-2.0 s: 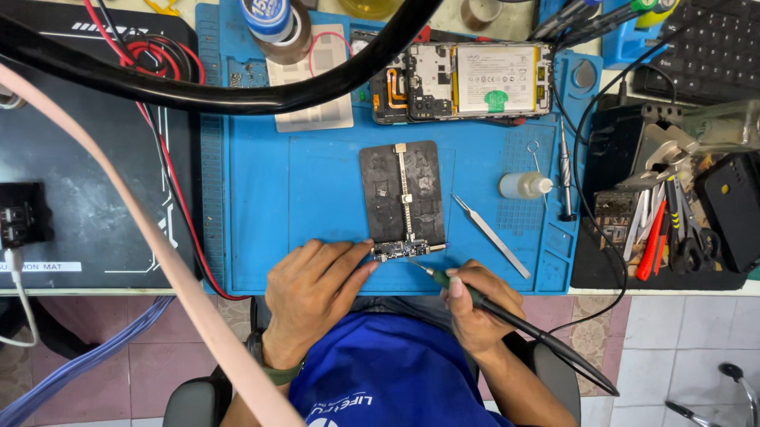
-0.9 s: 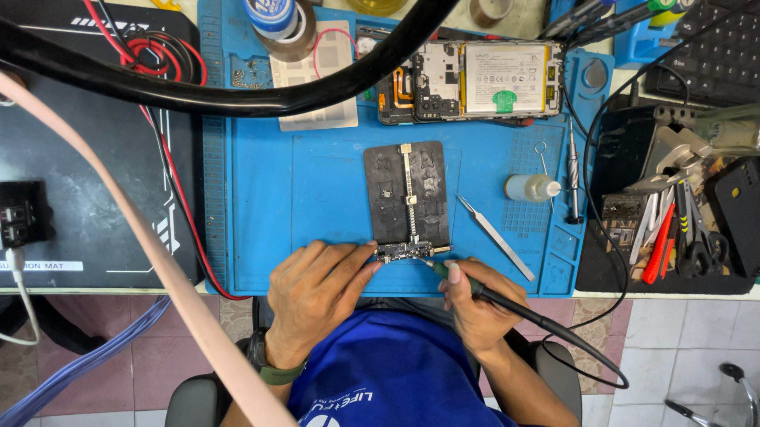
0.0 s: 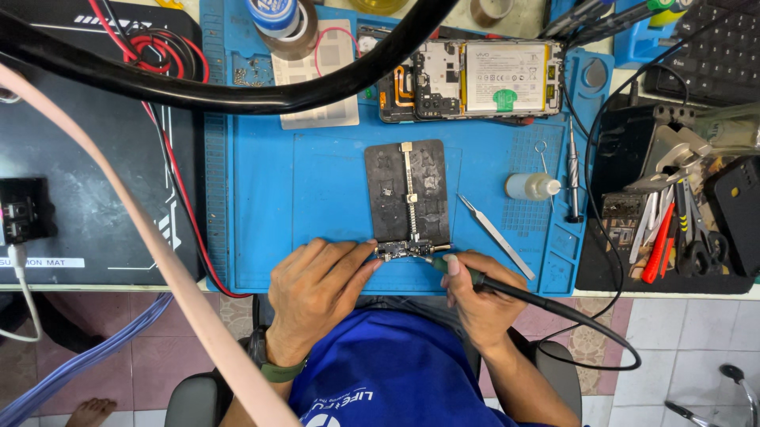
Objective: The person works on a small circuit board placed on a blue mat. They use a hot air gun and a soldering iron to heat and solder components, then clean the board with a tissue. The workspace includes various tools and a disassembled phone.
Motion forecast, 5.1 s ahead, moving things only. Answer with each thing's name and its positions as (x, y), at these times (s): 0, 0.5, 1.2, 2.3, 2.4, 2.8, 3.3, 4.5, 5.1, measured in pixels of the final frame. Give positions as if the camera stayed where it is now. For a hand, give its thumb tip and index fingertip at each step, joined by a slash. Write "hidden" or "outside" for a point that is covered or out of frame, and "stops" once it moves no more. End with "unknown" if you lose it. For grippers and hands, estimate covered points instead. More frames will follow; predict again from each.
soldering iron with green grip: (493, 285) (495, 263) (494, 251) stops
right hand: (452, 260)/(451, 256) (454, 245)/(454, 242) (454, 239)/(453, 240) (449, 239)/(448, 239) stops

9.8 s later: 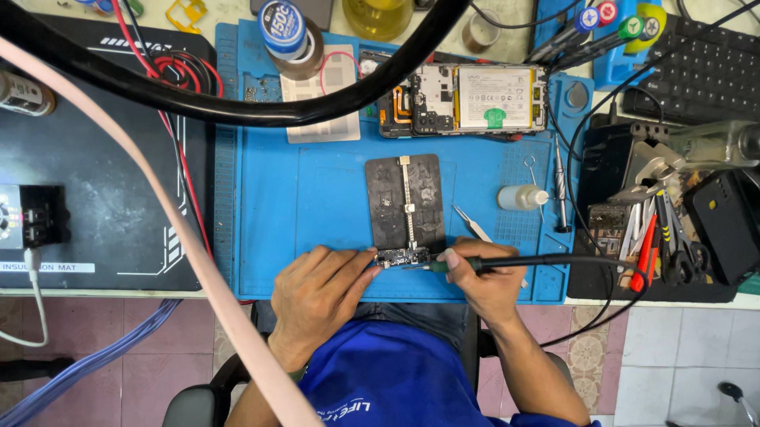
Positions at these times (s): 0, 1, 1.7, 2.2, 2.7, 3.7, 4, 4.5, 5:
soldering iron with green grip: (489, 262) (488, 303) (481, 313) (520, 278) (501, 290) (514, 284) (517, 283) (481, 302) (371, 284)
crumpled white tissue: hidden hidden hidden hidden hidden hidden outside (339, 218) (307, 210)
left hand: (378, 267)/(371, 250) (379, 267)/(371, 249) (379, 266)/(372, 248) (382, 269)/(374, 251) (381, 271)/(374, 255) outside outside (329, 232)/(332, 216) (289, 231)/(290, 220)
right hand: (450, 251)/(448, 255) (451, 271)/(451, 271) (448, 278)/(448, 280) (503, 270)/(515, 247) (476, 270)/(479, 250) (497, 264)/(499, 245) (499, 261)/(502, 241) (452, 273)/(465, 257) (330, 263)/(337, 238)

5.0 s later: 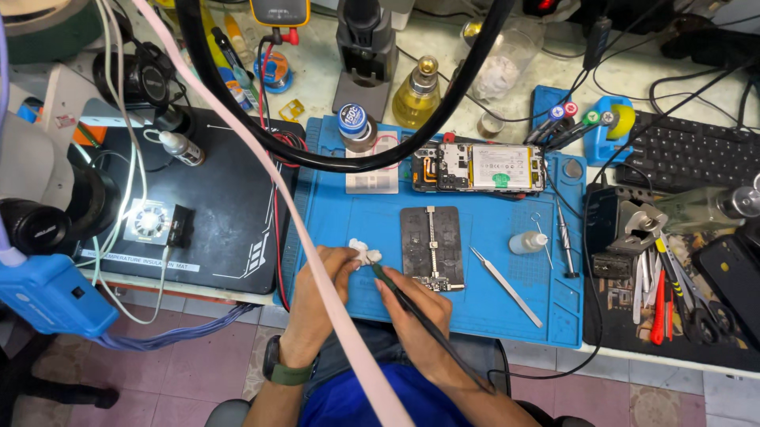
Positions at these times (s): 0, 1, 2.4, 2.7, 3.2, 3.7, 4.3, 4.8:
soldering iron with green grip: (410, 305) (390, 313) (546, 314) (547, 319) (536, 320) stops
crumpled white tissue: (363, 253) (358, 257) (359, 226) (359, 226) (384, 241) (432, 274) (428, 285) (415, 293)
left hand: (350, 262)/(353, 253) (342, 271)/(353, 253) (331, 247)/(332, 237) (341, 247)/(333, 231) (378, 260)/(383, 244) (430, 294)/(437, 272) (412, 305)/(431, 284) (414, 301)/(420, 285)
right hand: (379, 285)/(385, 266) (368, 297)/(375, 280) (534, 296)/(523, 297) (524, 298)/(518, 298) (515, 300)/(511, 299) stops

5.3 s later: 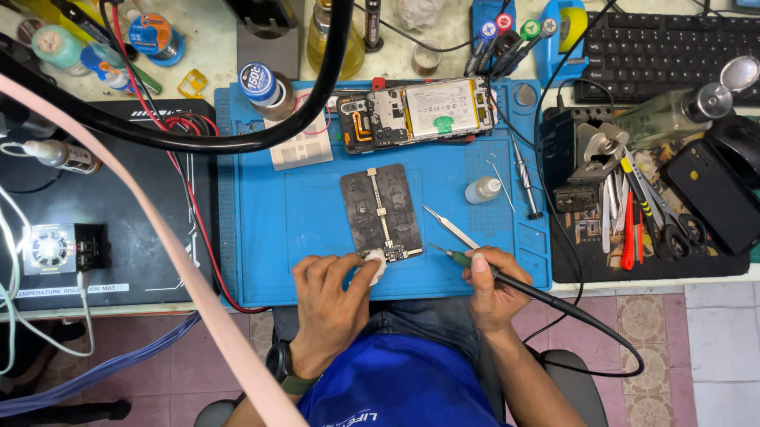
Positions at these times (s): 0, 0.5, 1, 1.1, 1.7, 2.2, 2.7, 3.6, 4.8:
soldering iron with green grip: (499, 275) (491, 274) (489, 276) (488, 275) (487, 278) (489, 276) (491, 276) (488, 276) (437, 310)
crumpled white tissue: (375, 263) (378, 278) (372, 265) (373, 271) hidden hidden hidden (370, 266) (349, 276)
left hand: (369, 281)/(378, 263) (368, 290)/(376, 274) (363, 288)/(379, 269) (360, 288)/(374, 270) (342, 62)/(342, 42) (323, 31)/(326, 12) (328, 27)/(328, 1) (367, 281)/(377, 265) (346, 283)/(344, 266)
right hand: (478, 257)/(473, 254) (472, 259)/(469, 245) (470, 261)/(468, 246) (470, 261)/(468, 247) (469, 261)/(467, 249) (469, 259)/(468, 247) (469, 258)/(467, 245) (468, 259)/(466, 246) (410, 285)/(414, 280)

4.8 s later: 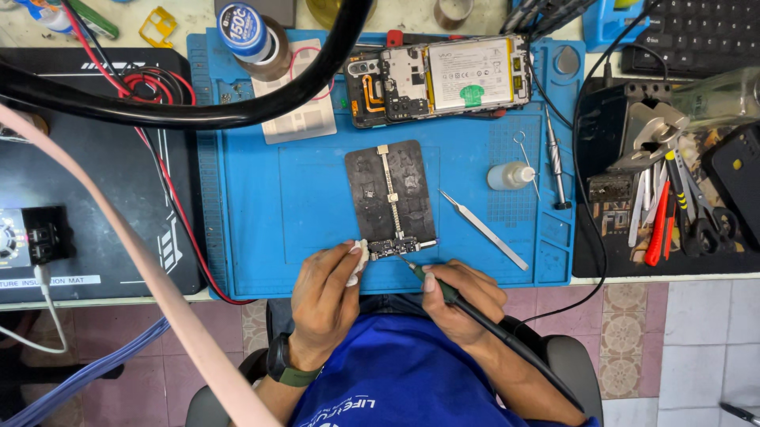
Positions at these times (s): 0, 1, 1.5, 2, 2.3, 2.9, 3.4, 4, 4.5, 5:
soldering iron with green grip: (457, 300) (458, 303) (457, 304) (460, 302) (458, 301) (456, 301) (462, 298) (461, 300) (462, 301) (492, 292)
crumpled white tissue: (359, 259) (358, 261) (358, 262) (358, 261) (358, 261) (358, 261) (301, 284) (277, 285) (268, 276) (379, 255)
left hand: (356, 265)/(354, 250) (355, 264)/(354, 250) (356, 264)/(355, 251) (356, 264)/(356, 250) (355, 265)/(354, 251) (356, 264)/(354, 250) (306, 278)/(291, 271) (262, 294)/(266, 279) (264, 281)/(258, 266) (374, 275)/(387, 261)
right hand: (428, 271)/(433, 266) (424, 271)/(428, 264) (423, 271)/(428, 265) (422, 270)/(427, 264) (421, 270)/(425, 263) (420, 270)/(423, 263) (424, 267)/(426, 260) (421, 269)/(425, 262) (423, 268)/(426, 262) (463, 263)/(455, 258)

